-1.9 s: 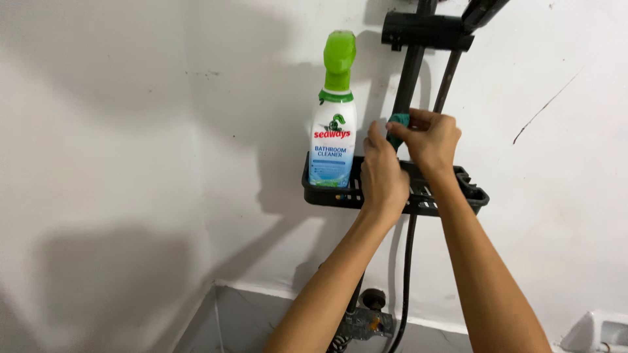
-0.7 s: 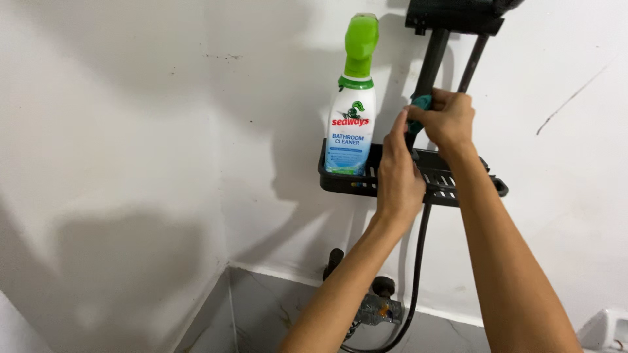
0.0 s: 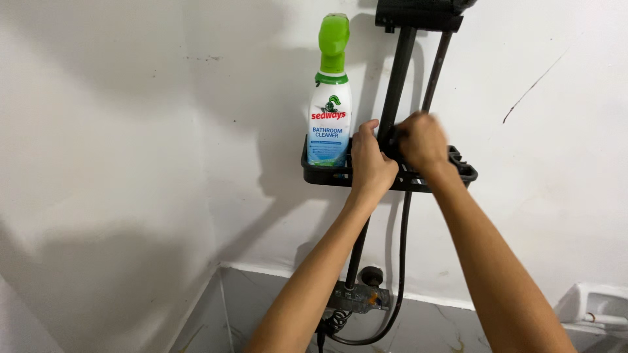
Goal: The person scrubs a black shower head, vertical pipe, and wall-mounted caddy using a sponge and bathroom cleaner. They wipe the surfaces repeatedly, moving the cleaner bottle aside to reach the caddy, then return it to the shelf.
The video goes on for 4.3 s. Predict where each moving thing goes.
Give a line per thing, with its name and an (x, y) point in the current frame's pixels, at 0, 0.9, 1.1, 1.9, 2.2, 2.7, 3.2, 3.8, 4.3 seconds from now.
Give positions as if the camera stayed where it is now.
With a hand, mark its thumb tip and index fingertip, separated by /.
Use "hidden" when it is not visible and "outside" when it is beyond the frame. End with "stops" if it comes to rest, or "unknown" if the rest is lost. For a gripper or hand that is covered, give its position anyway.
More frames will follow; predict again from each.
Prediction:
teal scrubbing sponge: (398, 139) (399, 149) (435, 124) (434, 146) (427, 151) (414, 160) (402, 162) (402, 161) (428, 169)
left hand: (380, 157)/(373, 123) (388, 158)/(369, 133) (380, 154)/(379, 142) (377, 151)/(380, 146) (383, 150)/(380, 149) (377, 154)/(379, 150) stops
right hand: (406, 137)/(398, 128) (406, 155)/(398, 144) (436, 128)/(435, 116) (457, 151)/(438, 146) (413, 148)/(397, 142) (431, 160)/(417, 159) (419, 169)/(403, 162) (409, 165)/(398, 158) (448, 165)/(428, 170)

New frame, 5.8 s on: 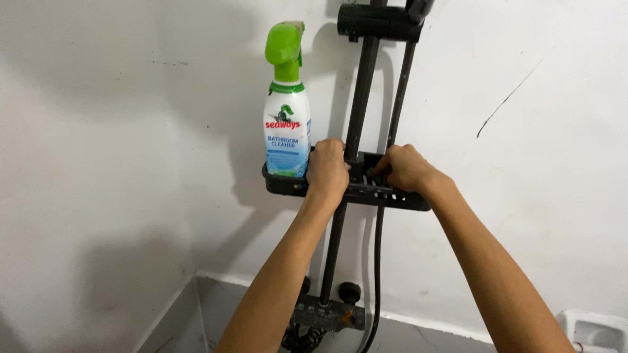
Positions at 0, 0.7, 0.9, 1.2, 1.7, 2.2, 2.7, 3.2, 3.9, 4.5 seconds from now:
teal scrubbing sponge: (379, 179) (377, 173) (375, 173) (378, 175) (373, 173) (372, 180) (392, 165) (409, 173) (399, 170) (415, 181)
right hand: (396, 179)/(375, 174) (395, 177)/(375, 171) (397, 175)/(376, 169) (393, 180)/(376, 172) (387, 177)/(376, 170) (386, 182)/(375, 177) (412, 162)/(389, 154) (437, 172)/(410, 172) (413, 176)/(411, 177) (426, 184)/(410, 187)

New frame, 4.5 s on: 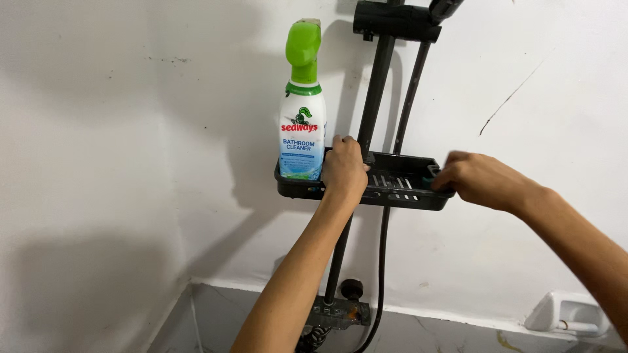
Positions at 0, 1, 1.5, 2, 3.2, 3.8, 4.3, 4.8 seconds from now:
white cleaner spray bottle with green trigger: (302, 115) (302, 115) (302, 115) (289, 91) (247, 196) (278, 195) (316, 198) (312, 199)
teal scrubbing sponge: (433, 179) (372, 177) (399, 150) (393, 153) (375, 163) (395, 165) (415, 168) (423, 170)
left hand: (366, 166)/(350, 151) (358, 163)/(349, 157) (329, 97)/(265, 75) (312, 47)/(249, 1) (301, 164)/(292, 145) (327, 181)/(320, 157) (365, 188)/(352, 165) (368, 193)/(362, 173)
right hand: (444, 182)/(427, 186) (378, 177)/(380, 171) (413, 141)/(413, 136) (405, 143)/(398, 135) (382, 157)/(376, 148) (399, 157)/(395, 149) (422, 158)/(415, 151) (429, 159)/(421, 152)

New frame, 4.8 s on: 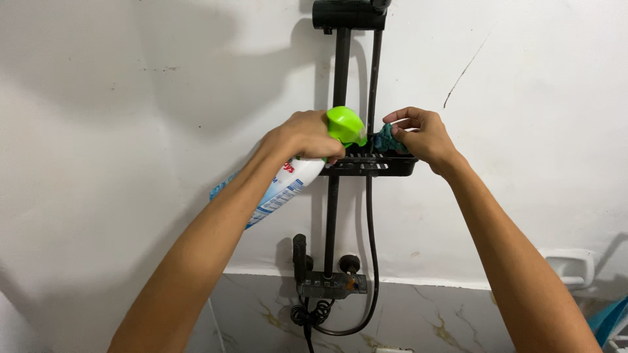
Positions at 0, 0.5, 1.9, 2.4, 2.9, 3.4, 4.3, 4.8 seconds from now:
white cleaner spray bottle with green trigger: (286, 175) (226, 183) (223, 192) (229, 195) (227, 198) stops
teal scrubbing sponge: (389, 140) (340, 140) (277, 156) (264, 156) (262, 158) (300, 158) hidden hidden
left hand: (334, 163)/(331, 147) (272, 172)/(269, 162) (254, 149)/(232, 141) (249, 159)/(240, 153) (249, 162)/(241, 155) (254, 158)/(243, 151) (253, 162)/(245, 159) (248, 162)/(244, 158)
right hand: (393, 130)/(386, 124) (344, 131)/(337, 126) (287, 157)/(288, 155) (275, 158)/(269, 153) (272, 160)/(265, 155) (307, 157)/(309, 153) (277, 155)/(268, 151) (271, 154)/(262, 151)

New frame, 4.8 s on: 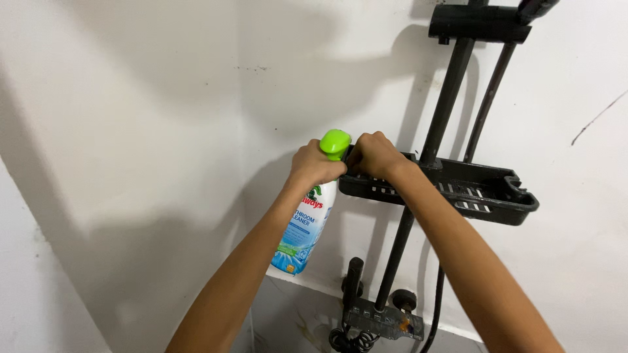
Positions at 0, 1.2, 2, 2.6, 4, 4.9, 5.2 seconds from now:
teal scrubbing sponge: hidden (363, 162) (350, 150) (384, 151) (349, 168) (361, 169) (365, 164)
left hand: (338, 172)/(331, 166) (341, 173)/(330, 162) (344, 173)/(336, 170) (344, 172)/(334, 168) (350, 178)/(336, 158) stops
right hand: (361, 166)/(350, 161) (373, 168)/(366, 162) (356, 155)/(353, 145) (387, 158)/(392, 156) (357, 173)/(356, 168) (369, 169)/(363, 163) (369, 151)/(380, 149)

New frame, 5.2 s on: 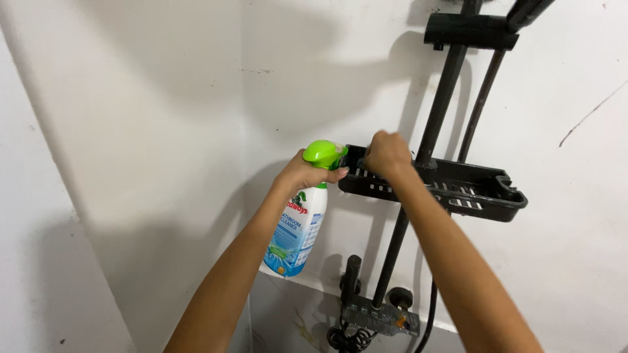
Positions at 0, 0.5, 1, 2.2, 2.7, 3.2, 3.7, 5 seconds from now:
teal scrubbing sponge: (364, 165) (366, 164) (367, 164) (378, 189) (374, 187) (370, 186) hidden (378, 171)
left hand: (347, 178)/(336, 165) (348, 179)/(337, 166) (345, 178)/(335, 168) (346, 181)/(332, 176) (345, 176)/(331, 176) (344, 178)/(333, 172) (346, 179)/(332, 176) (350, 177)/(336, 178)
right hand: (369, 153)/(379, 151) (365, 172)/(355, 172) (374, 155)/(379, 152) (378, 180)/(366, 179) (355, 174)/(348, 171) (361, 178)/(353, 173) (359, 179)/(354, 177) (390, 173)/(375, 170)

